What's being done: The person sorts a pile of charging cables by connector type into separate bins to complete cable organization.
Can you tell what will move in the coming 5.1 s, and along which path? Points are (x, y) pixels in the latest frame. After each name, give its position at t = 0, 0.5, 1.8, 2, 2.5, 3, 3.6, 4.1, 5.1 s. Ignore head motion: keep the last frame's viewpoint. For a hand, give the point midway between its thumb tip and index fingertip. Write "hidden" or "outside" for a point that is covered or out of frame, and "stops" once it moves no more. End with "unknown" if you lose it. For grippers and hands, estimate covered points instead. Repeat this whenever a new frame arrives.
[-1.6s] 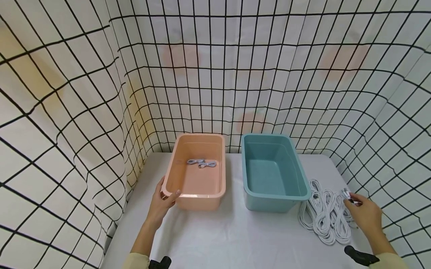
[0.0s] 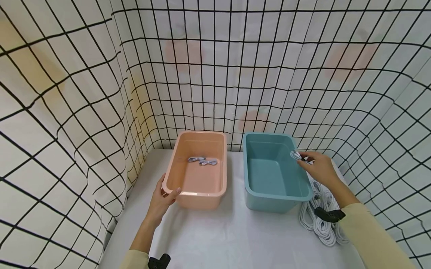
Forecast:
small white cable bundle with black tie: (302, 157) (293, 155) (268, 145) (264, 145) (251, 141) (236, 140) (216, 139) (204, 138) (195, 167)
right hand: (300, 157) (292, 156) (268, 146) (264, 146) (251, 142) (236, 141) (216, 140) (205, 138) (207, 136)

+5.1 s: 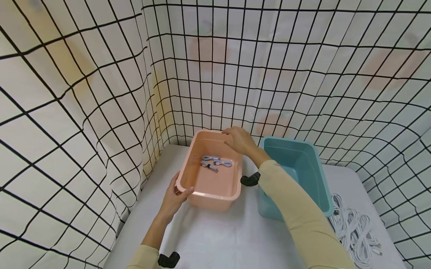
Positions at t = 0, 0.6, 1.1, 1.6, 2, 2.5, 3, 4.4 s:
left hand: (190, 179) (191, 179) (190, 168) (194, 166) (197, 165) (204, 162) (210, 162) (227, 165)
right hand: (225, 137) (228, 139) (234, 139) (241, 138) (248, 139) (253, 140) (259, 141) (273, 146)

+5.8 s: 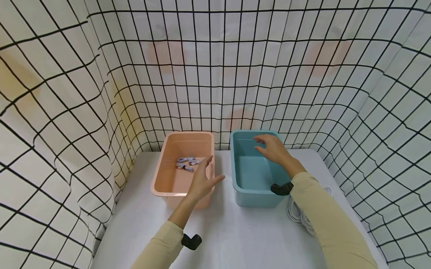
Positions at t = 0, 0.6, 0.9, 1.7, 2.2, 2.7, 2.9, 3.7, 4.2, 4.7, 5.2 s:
long coiled white cable: hidden hidden hidden hidden (314, 207) (314, 207) (314, 207) (314, 207) (314, 203) (318, 202) (323, 193)
left hand: (221, 165) (231, 166) (235, 166) (245, 176) stops
right hand: (257, 143) (263, 145) (268, 145) (280, 149) (289, 154) (304, 163) (309, 171) (315, 202) (318, 200) (322, 198) (327, 190)

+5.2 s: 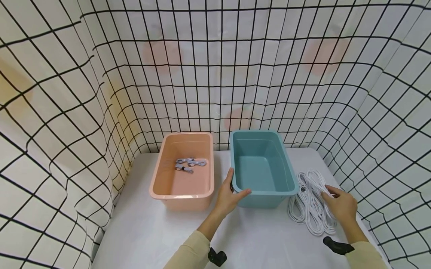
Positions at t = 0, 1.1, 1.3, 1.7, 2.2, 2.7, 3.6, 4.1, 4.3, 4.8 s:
long coiled white cable: (325, 194) (302, 156) (291, 153) (280, 149) (265, 147) (234, 171) stops
right hand: (327, 189) (306, 154) (296, 150) (284, 146) (270, 143) (254, 136) (260, 143) (267, 147) (271, 149) (285, 150)

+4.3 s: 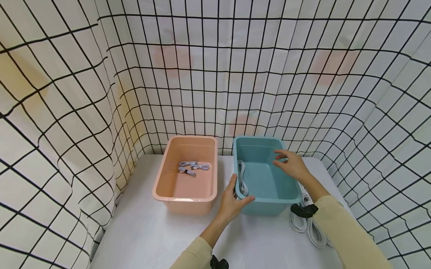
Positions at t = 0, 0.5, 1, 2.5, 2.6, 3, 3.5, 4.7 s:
long coiled white cable: (312, 215) (312, 215) (312, 215) (312, 215) (312, 215) (313, 212) (318, 213) (325, 202)
right hand: (276, 156) (290, 158) (306, 168) (314, 211) (314, 212) (316, 213) (320, 212) (326, 196)

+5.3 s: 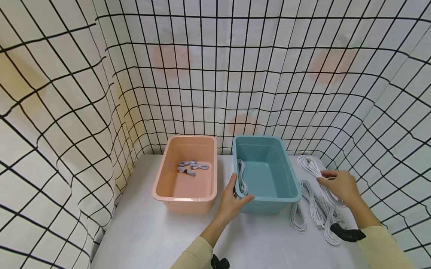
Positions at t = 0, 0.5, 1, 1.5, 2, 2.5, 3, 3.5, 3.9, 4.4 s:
long coiled white cable: (320, 180) (306, 168) (289, 164) (275, 158) (251, 179) stops
right hand: (321, 177) (307, 165) (290, 160) (277, 153) (266, 146) (266, 150) (271, 154) (279, 156) (288, 159) (298, 164)

